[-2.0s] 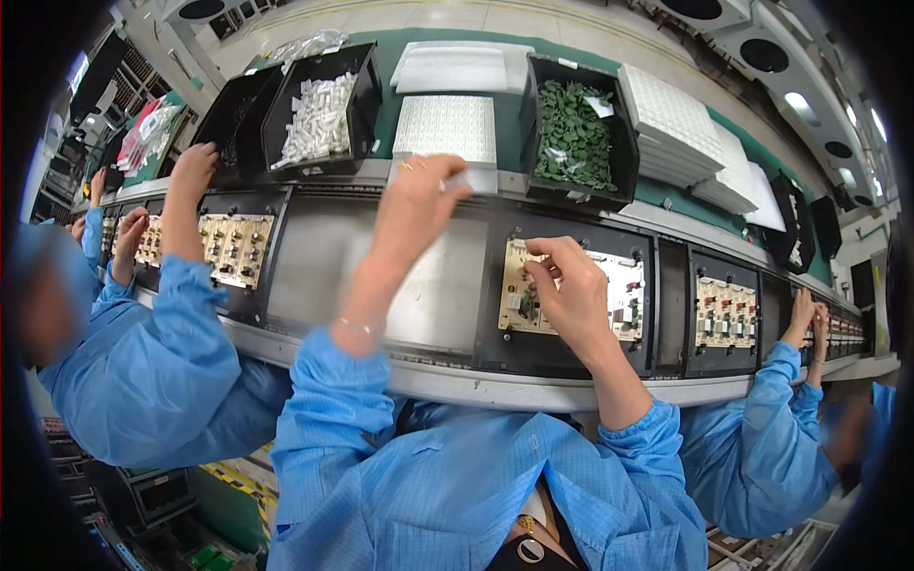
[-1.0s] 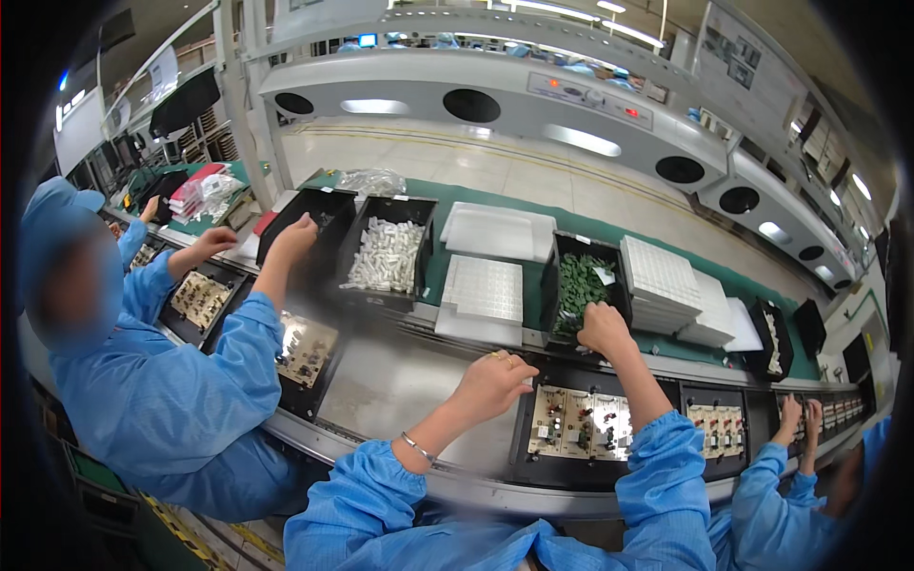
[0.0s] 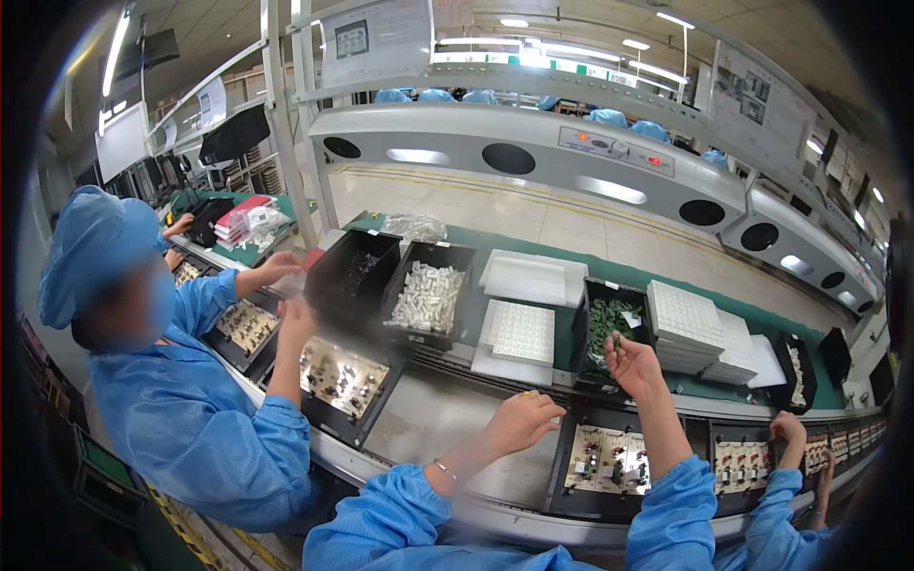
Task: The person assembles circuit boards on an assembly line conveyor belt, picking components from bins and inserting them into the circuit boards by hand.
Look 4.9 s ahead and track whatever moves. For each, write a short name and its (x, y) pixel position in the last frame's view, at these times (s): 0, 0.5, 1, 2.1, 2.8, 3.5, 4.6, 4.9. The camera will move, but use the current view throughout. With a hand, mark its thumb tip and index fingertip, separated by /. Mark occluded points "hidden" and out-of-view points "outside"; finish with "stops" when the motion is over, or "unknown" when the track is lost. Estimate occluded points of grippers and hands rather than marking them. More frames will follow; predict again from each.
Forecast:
small white block component: (556, 421) hidden hidden (495, 492) (529, 512) (502, 479) hidden hidden
bunch of green disc components: (615, 343) (564, 434) (538, 459) (536, 467) (551, 461) (536, 458) (534, 465) (556, 443)
left hand: (556, 428)/(562, 414) (542, 415)/(545, 401) (410, 452)/(406, 439) (495, 495)/(495, 479) (540, 517)/(545, 502) (503, 490)/(508, 473) (517, 464)/(523, 450) (521, 465)/(531, 449)
right hand: (622, 336)/(614, 332) (572, 427)/(561, 422) (544, 452)/(531, 445) (539, 465)/(529, 453) (546, 468)/(545, 456) (544, 463)/(541, 456) (539, 465)/(537, 459) (557, 440)/(550, 433)

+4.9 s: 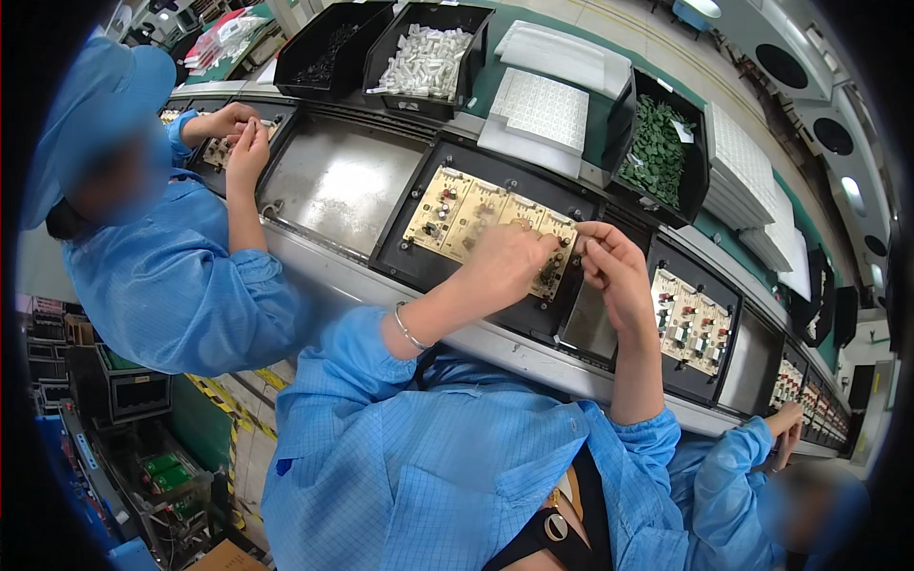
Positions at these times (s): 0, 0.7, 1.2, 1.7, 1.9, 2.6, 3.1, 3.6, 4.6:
small white block component: hidden hidden hidden hidden hidden (493, 162) (481, 232) (489, 238) (498, 241)
bunch of green disc components: (581, 246) (570, 240) (554, 246) (533, 251) (528, 252) (529, 257) (539, 244) (547, 243) (519, 242)
left hand: (533, 265)/(549, 247) (502, 255)/(508, 243) (496, 252)/(512, 245) (498, 136)/(504, 120) (505, 130)/(510, 117) (489, 165)/(490, 153) (479, 241)/(487, 223) (485, 244)/(494, 232) (461, 233)/(471, 225)
right hand: (583, 242)/(575, 230) (579, 231)/(565, 219) (560, 240)/(552, 227) (536, 258)/(536, 244) (539, 261)/(537, 244) (534, 259)/(536, 252) (545, 240)/(541, 229) (553, 230)/(548, 213) (530, 237)/(527, 228)

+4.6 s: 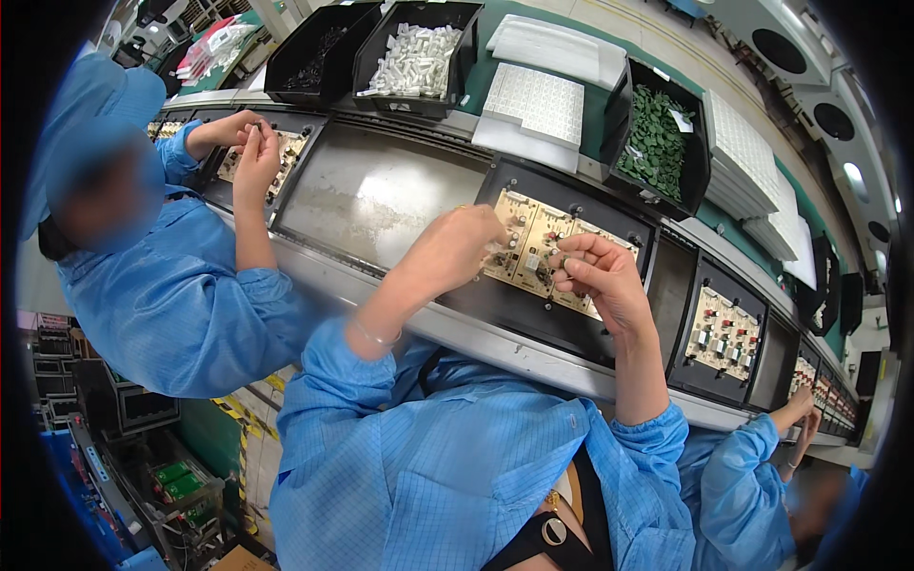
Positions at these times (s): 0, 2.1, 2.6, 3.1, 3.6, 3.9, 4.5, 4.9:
small white block component: hidden hidden hidden hidden hidden hidden (515, 145) (520, 166)
bunch of green disc components: (556, 261) (551, 258) (539, 259) (536, 261) (536, 257) (534, 248) hidden hidden
left hand: (488, 251)/(499, 241) (534, 194)/(536, 191) (532, 195)/(534, 192) (512, 164)/(514, 146) (521, 142)/(525, 122) (509, 129)/(512, 114) (513, 151)/(510, 136) (517, 173)/(521, 157)
right hand: (568, 256)/(562, 245) (564, 266)/(557, 247) (551, 263)/(546, 254) (546, 259)/(545, 252) (544, 259)/(544, 249) (539, 254)/(542, 239) (547, 225)/(551, 206) (618, 168)/(620, 153)

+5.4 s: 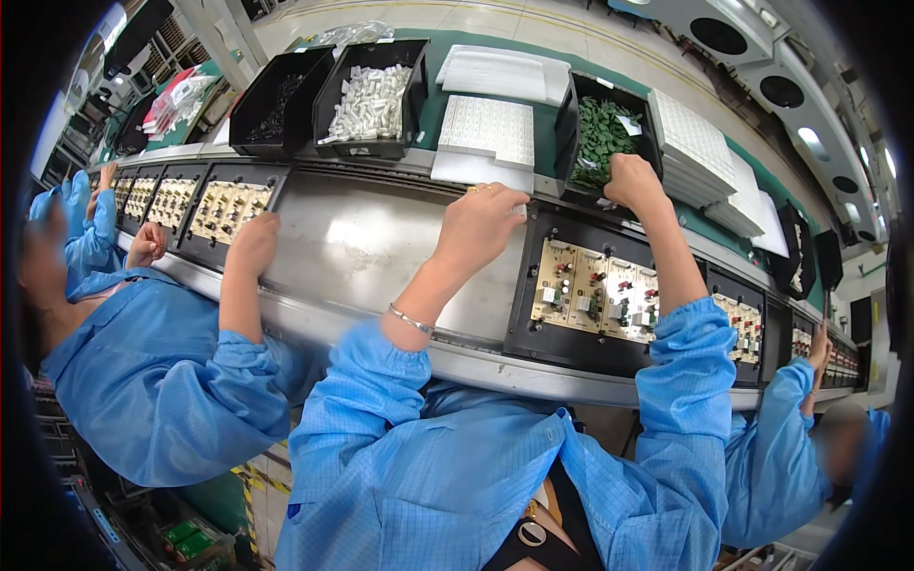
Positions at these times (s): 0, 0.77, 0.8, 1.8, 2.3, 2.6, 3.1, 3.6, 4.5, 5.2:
small white block component: (520, 210) (522, 211) (523, 212) (516, 210) (512, 212) (500, 213) (487, 209) (487, 207) (518, 196) (521, 196)
bunch of green disc components: hidden hidden hidden (620, 159) (523, 277) (513, 302) hidden hidden hidden hidden
left hand: (519, 218)/(523, 202) (523, 219)/(524, 204) (523, 219)/(524, 204) (518, 218)/(520, 201) (514, 219)/(517, 193) (501, 221)/(504, 177) (485, 214)/(495, 179) (487, 215)/(490, 182) (516, 206)/(522, 187) (519, 205)/(529, 184)
right hand: (616, 187)/(618, 180) (610, 180)/(603, 169) (608, 179)/(601, 168) (627, 160)/(612, 146) (530, 269)/(520, 271) (521, 303)/(509, 303) (558, 317)/(561, 321) (526, 290)/(527, 300) (540, 268)/(537, 270) (526, 270)/(520, 276)

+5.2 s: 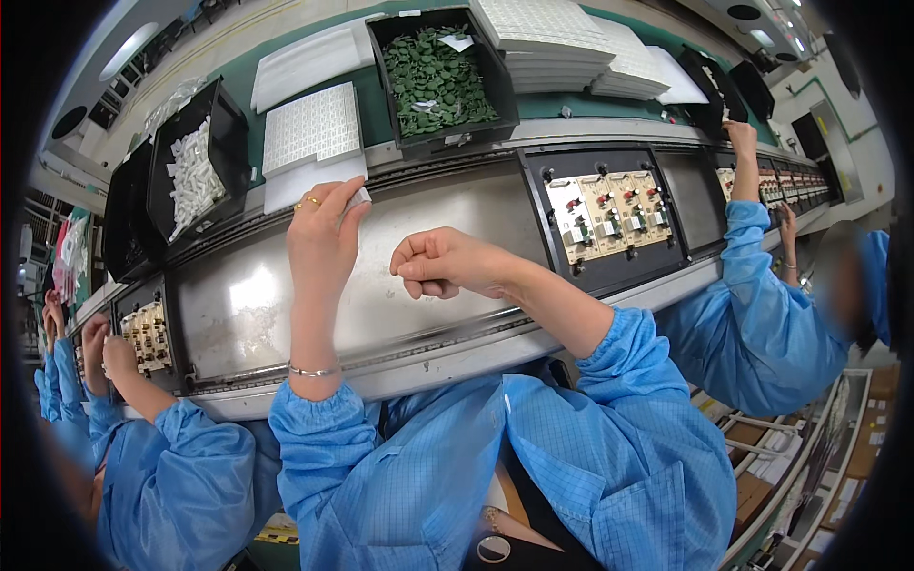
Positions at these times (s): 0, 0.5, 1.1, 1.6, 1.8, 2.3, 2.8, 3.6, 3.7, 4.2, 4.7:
small white block component: (360, 197) (361, 193) (354, 194) (363, 199) (369, 200) (374, 201) (379, 202) (376, 202) (374, 200) (359, 195) (335, 219)
bunch of green disc components: hidden hidden hidden hidden hidden (451, 115) (444, 108) (446, 160) (430, 187) (406, 234) hidden
left hand: (363, 207)/(360, 181) (356, 207)/(357, 180) (346, 209)/(351, 180) (360, 209)/(360, 182) (371, 209)/(369, 184) (377, 211)/(375, 187) (385, 211)/(382, 189) (379, 210)/(378, 187) (377, 210)/(376, 187) (361, 206)/(358, 183) (338, 231)/(332, 200)
right hand: (399, 270)/(399, 277) (401, 272)/(382, 266) (387, 270)/(387, 274) (397, 267)/(394, 271) (406, 259)/(405, 262) (455, 118)/(449, 120) (445, 112)/(451, 100) (434, 130)/(421, 135) (428, 164)/(413, 166) (396, 221)/(385, 222) (378, 255)/(371, 259)

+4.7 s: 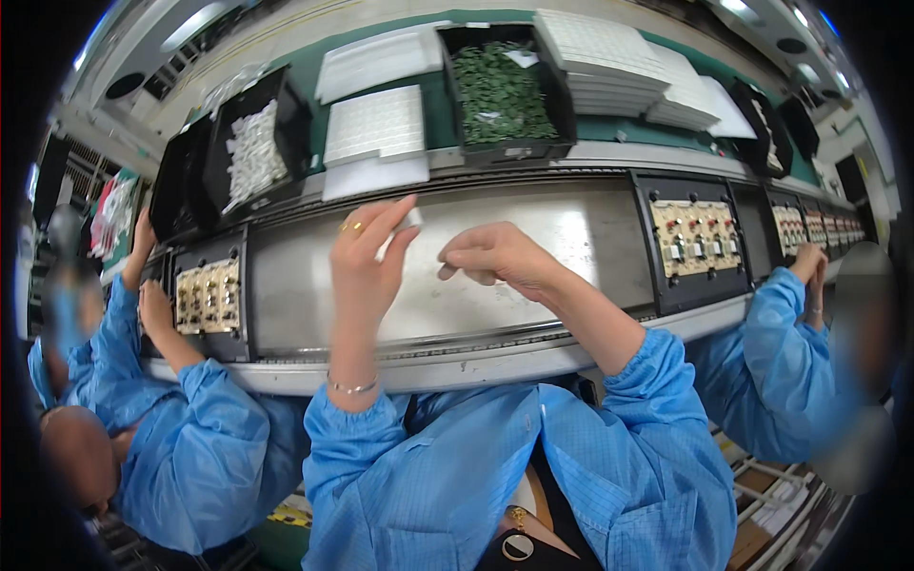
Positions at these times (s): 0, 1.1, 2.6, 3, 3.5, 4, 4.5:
small white block component: (411, 218) (348, 321) (309, 332) (426, 334) (522, 340) (431, 303) (441, 281)
left hand: (412, 230)/(411, 199) (349, 331)/(344, 306) (318, 334)/(305, 318) (433, 342)/(423, 321) (524, 351)/(525, 328) (438, 311)/(437, 289) (443, 291)/(444, 260)
right hand: (448, 258)/(441, 261) (436, 292)/(427, 289) (457, 286)/(448, 274) (462, 280)/(453, 267) (463, 267)/(455, 260) (469, 266)/(464, 260) (470, 266)/(465, 258)

